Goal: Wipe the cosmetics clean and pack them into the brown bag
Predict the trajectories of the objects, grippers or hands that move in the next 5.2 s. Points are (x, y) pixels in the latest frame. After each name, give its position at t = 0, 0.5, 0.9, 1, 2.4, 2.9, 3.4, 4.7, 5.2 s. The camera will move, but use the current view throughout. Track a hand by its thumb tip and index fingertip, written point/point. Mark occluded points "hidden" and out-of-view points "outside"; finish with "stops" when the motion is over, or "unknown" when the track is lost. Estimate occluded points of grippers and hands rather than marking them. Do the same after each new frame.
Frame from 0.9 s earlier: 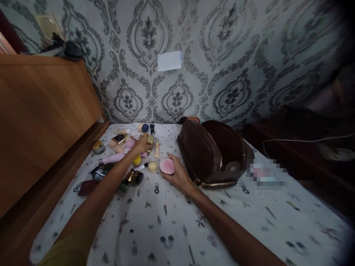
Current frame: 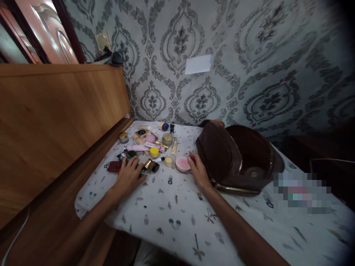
frosted cream jar with gold lid: (168, 139) (168, 139) (168, 139) (168, 139) (168, 139) (168, 139) (168, 139) (180, 167) (178, 172)
left hand: (144, 173)/(144, 165) (145, 163)/(145, 162) (148, 167)/(150, 162) (147, 163)/(149, 160) outside unknown

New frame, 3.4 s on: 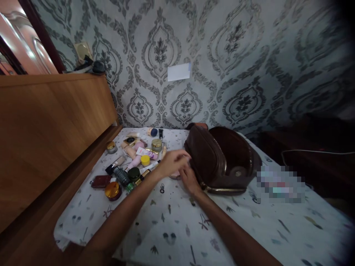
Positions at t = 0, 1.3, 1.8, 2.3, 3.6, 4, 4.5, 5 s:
frosted cream jar with gold lid: (157, 146) (170, 173) (169, 179) stops
white wipe: (142, 151) (142, 151) (142, 151) (142, 151) (142, 151) (141, 152) (143, 160) (146, 173)
left hand: (186, 160)/(188, 160) (162, 167)/(162, 156) (115, 154)/(113, 152) (123, 147)/(121, 147) (133, 162)/(128, 156) (137, 156)/(138, 151) (143, 161)/(148, 155) (149, 173)/(154, 170)

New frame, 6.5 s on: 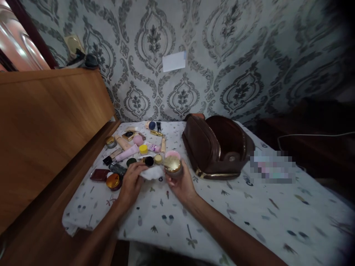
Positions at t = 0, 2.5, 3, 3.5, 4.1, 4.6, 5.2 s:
frosted cream jar with gold lid: (174, 167) (162, 178) (158, 175) (161, 178) (159, 180) (165, 174) (170, 176)
white wipe: (153, 174) (152, 182) (150, 181) (151, 181) (149, 179) (155, 167) (161, 180)
left hand: (140, 174)/(148, 169) (158, 165)/(160, 167) (155, 162)/(157, 163) (157, 166)/(160, 164) (156, 160)/(161, 167) (160, 171)/(164, 158) (162, 176)/(170, 165)

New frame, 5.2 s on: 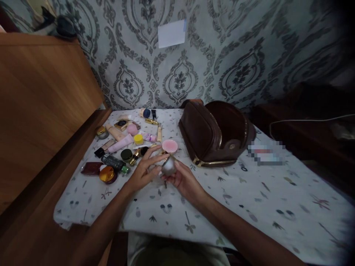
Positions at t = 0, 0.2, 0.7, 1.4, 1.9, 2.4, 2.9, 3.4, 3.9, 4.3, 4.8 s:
frosted cream jar with gold lid: (169, 166) (168, 164) (170, 164) (163, 172) (174, 161) (176, 157) (167, 161) (164, 160) (173, 157) (169, 165) (166, 166)
white wipe: (160, 172) (158, 169) (154, 158) (154, 161) (166, 163) (161, 164) (155, 165) (158, 163) (160, 162) (159, 163) (154, 164)
left hand: (161, 168)/(169, 156) (158, 166)/(168, 161) (158, 166)/(157, 145) (155, 165)/(161, 155) (161, 170)/(169, 173) (157, 163)/(161, 164) (169, 173)/(164, 150) (167, 169)/(161, 151) (163, 167)/(162, 157) (163, 164)/(164, 158) (156, 154)/(159, 154)
right hand: (174, 162)/(166, 160) (174, 158)/(162, 164) (175, 159)/(163, 166) (167, 163)/(164, 171) (177, 155)/(169, 161) (180, 153)/(171, 162) (175, 157)/(166, 162) (170, 166)/(168, 155) (180, 157)/(177, 156) (169, 170)/(167, 157) (170, 166)/(167, 157)

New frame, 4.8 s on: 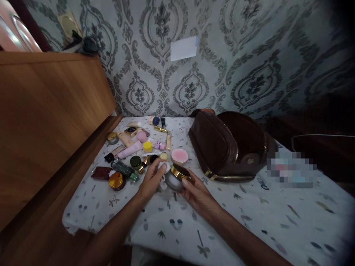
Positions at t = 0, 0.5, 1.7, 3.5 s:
frosted cream jar with gold lid: (177, 177) (184, 175) (182, 176) (179, 176)
white wipe: (164, 174) (172, 174) (171, 171) hidden
left hand: (166, 164)/(169, 164) (177, 177)/(177, 169) (174, 174)/(173, 166) unknown

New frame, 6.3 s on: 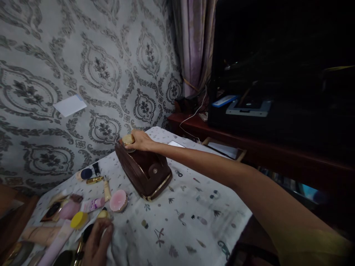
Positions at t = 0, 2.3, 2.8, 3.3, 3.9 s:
frosted cream jar with gold lid: (128, 140) hidden (131, 153) stops
white wipe: hidden hidden hidden (104, 214) (111, 206)
left hand: (111, 223)/(110, 218) (122, 172)/(129, 164) (113, 172)/(116, 160) (91, 205)/(97, 202) (102, 214)/(103, 205)

